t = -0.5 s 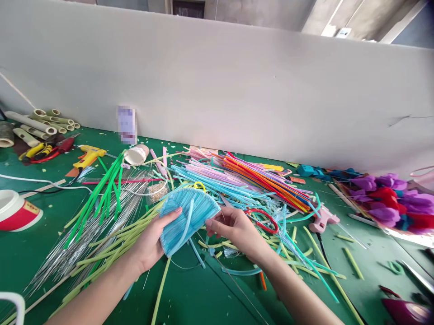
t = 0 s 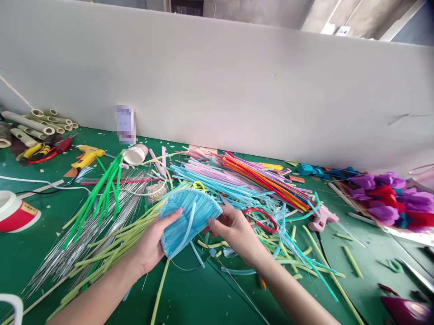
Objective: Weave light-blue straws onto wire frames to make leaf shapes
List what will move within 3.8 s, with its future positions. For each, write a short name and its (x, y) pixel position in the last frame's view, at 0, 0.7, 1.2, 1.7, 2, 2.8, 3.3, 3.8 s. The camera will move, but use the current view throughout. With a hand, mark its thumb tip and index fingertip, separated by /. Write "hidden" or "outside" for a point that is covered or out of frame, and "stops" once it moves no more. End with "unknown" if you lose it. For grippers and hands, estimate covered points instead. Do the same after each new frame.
left hand: (186, 211)/(187, 204) (183, 209)/(187, 205) (182, 208)/(189, 207) (182, 209)/(189, 206) (180, 208)/(189, 207) stops
right hand: (205, 220)/(206, 225) (206, 216)/(206, 222) (207, 216)/(208, 218) (211, 217)/(208, 215) (211, 219)/(209, 219) (215, 205)/(218, 212) (203, 223)/(207, 225) (199, 226)/(203, 227)

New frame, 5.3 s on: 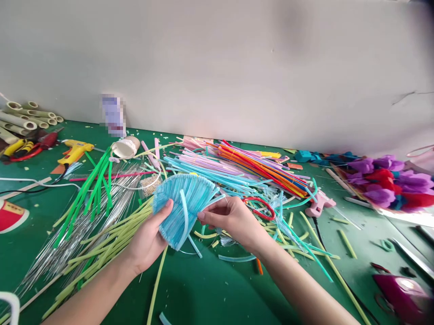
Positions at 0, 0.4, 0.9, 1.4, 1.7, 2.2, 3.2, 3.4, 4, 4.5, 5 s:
light-blue woven leaf on wire frame: (181, 208) (183, 208) (183, 210) (184, 210) (185, 214) (188, 209) (200, 189) (199, 191) (184, 163) (189, 155) (209, 180)
left hand: (175, 202)/(181, 195) (176, 202)/(180, 195) (175, 205)/(180, 197) (177, 205)/(181, 197) (181, 209)/(184, 199) (187, 179)/(185, 178) (196, 149)/(191, 151) (197, 150)/(192, 153) (161, 134)/(160, 140) (168, 143)/(167, 140) (207, 160)/(198, 152)
right hand: (196, 217)/(199, 219) (204, 204)/(210, 209) (215, 196)/(214, 206) (219, 189)/(219, 195) (217, 191)/(214, 193) (218, 180)/(214, 185) (247, 160)/(237, 166) (245, 166)/(239, 175) (275, 141)/(260, 150) (229, 161)/(225, 170) (245, 152)/(233, 160)

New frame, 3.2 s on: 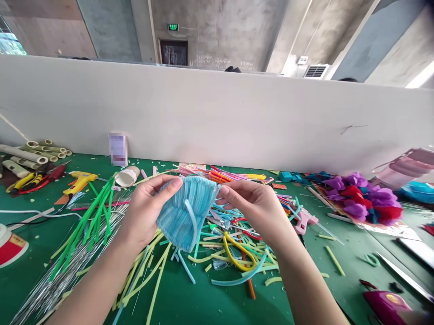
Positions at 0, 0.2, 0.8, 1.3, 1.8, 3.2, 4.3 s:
light-blue woven leaf on wire frame: (187, 210) (186, 212) (177, 190) (181, 183) (197, 203) (178, 186) (177, 188)
yellow-handled scissors: (231, 242) (231, 242) (231, 242) (231, 242) (231, 242) (231, 242) (226, 189)
left hand: (184, 180)/(181, 181) (185, 181)/(182, 182) (160, 168)/(158, 173) (164, 174)/(164, 172) (194, 187)/(189, 180) (160, 175)/(163, 167) (162, 182)/(164, 176)
right hand: (218, 187)/(215, 191) (217, 191)/(217, 198) (238, 172)/(233, 178) (210, 187)/(210, 194) (221, 180)/(215, 186) (245, 246)/(237, 221) (236, 205)/(230, 177)

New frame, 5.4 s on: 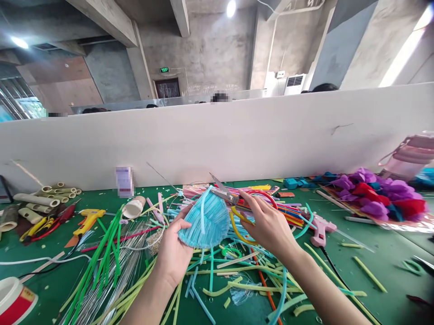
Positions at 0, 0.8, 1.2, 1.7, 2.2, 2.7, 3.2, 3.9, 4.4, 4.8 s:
light-blue woven leaf on wire frame: (205, 221) (207, 221) (207, 223) (207, 224) (199, 220) (213, 245) (212, 244) (207, 245) (217, 215) (221, 202)
yellow-handled scissors: (237, 209) (236, 209) (235, 209) (235, 213) (244, 219) (250, 250) stops
left hand: (192, 222)/(191, 201) (194, 222)/(193, 203) (194, 221)/(191, 204) (195, 221)/(193, 205) (188, 218)/(187, 201) (207, 225)/(207, 216) (207, 223)/(204, 216) (194, 207)/(196, 203) (185, 206)/(196, 204) (193, 210)/(196, 207)
right hand: (245, 213)/(239, 191) (245, 212)/(248, 208) (245, 212)/(247, 209) (246, 213)/(247, 215) (247, 219)/(254, 218) (243, 207)/(238, 216) (236, 216)/(235, 223) (226, 221)/(223, 228) (240, 209)/(241, 207) (249, 220)/(241, 224)

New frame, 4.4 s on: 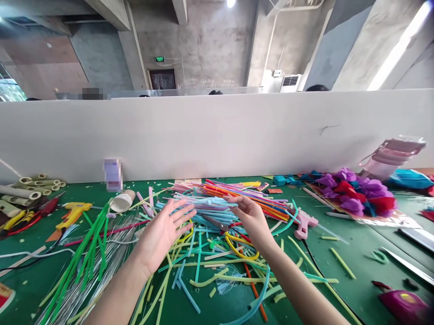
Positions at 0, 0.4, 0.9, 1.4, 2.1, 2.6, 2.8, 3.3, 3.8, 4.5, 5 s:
light-blue woven leaf on wire frame: (207, 209) (211, 196) (202, 197) (208, 214) (208, 224) (208, 229) (207, 234) (202, 218) (207, 258) (199, 258) (207, 253)
left hand: (174, 200)/(186, 198) (182, 204)/(186, 201) (183, 204)/(180, 202) (192, 212)/(188, 208) (196, 216)/(195, 204) (196, 216)/(196, 213) (197, 217)/(196, 220) (189, 208)/(189, 210) (190, 246)/(185, 259) (182, 242)/(177, 255) (186, 248)/(180, 261)
right hand: (229, 203)/(230, 202) (238, 214)/(229, 217) (230, 212)/(221, 211) (218, 208)/(218, 199) (215, 210)/(212, 205) (212, 213)/(207, 207) (211, 213)/(204, 209) (218, 205)/(218, 216) (225, 237)/(224, 249) (220, 247)/(225, 262) (228, 242)/(234, 259)

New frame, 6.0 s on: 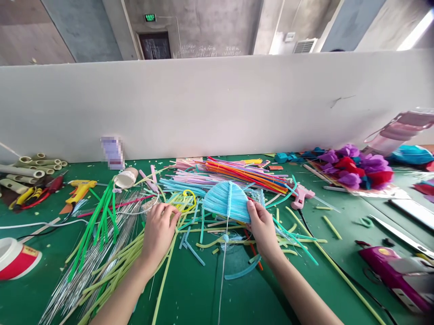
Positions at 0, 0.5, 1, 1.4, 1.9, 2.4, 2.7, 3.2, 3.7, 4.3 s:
light-blue woven leaf on wire frame: (229, 201) (225, 203) (226, 204) (223, 204) (216, 210) (206, 209) (195, 202) (148, 217) (175, 212) (250, 189)
pale green straw: hidden hidden (178, 208) (185, 209) (203, 229) (211, 237) (168, 234) (71, 206) (135, 209) hidden
left hand: (180, 213)/(178, 216) (179, 213)/(177, 214) (178, 211)/(176, 220) (181, 216)/(186, 210) (193, 229)/(204, 223) (200, 239)/(213, 229) (185, 224)/(188, 217) (100, 222)/(110, 217) (156, 221)/(155, 221) (169, 204)/(166, 196)
right hand: (249, 201)/(246, 212) (245, 202)/(243, 213) (245, 201)/(242, 211) (242, 202)/(244, 215) (235, 206)/(239, 220) (228, 216)/(221, 215) (228, 214)/(215, 219) (216, 229)/(195, 233) (223, 218)/(201, 222) (255, 196)/(253, 197)

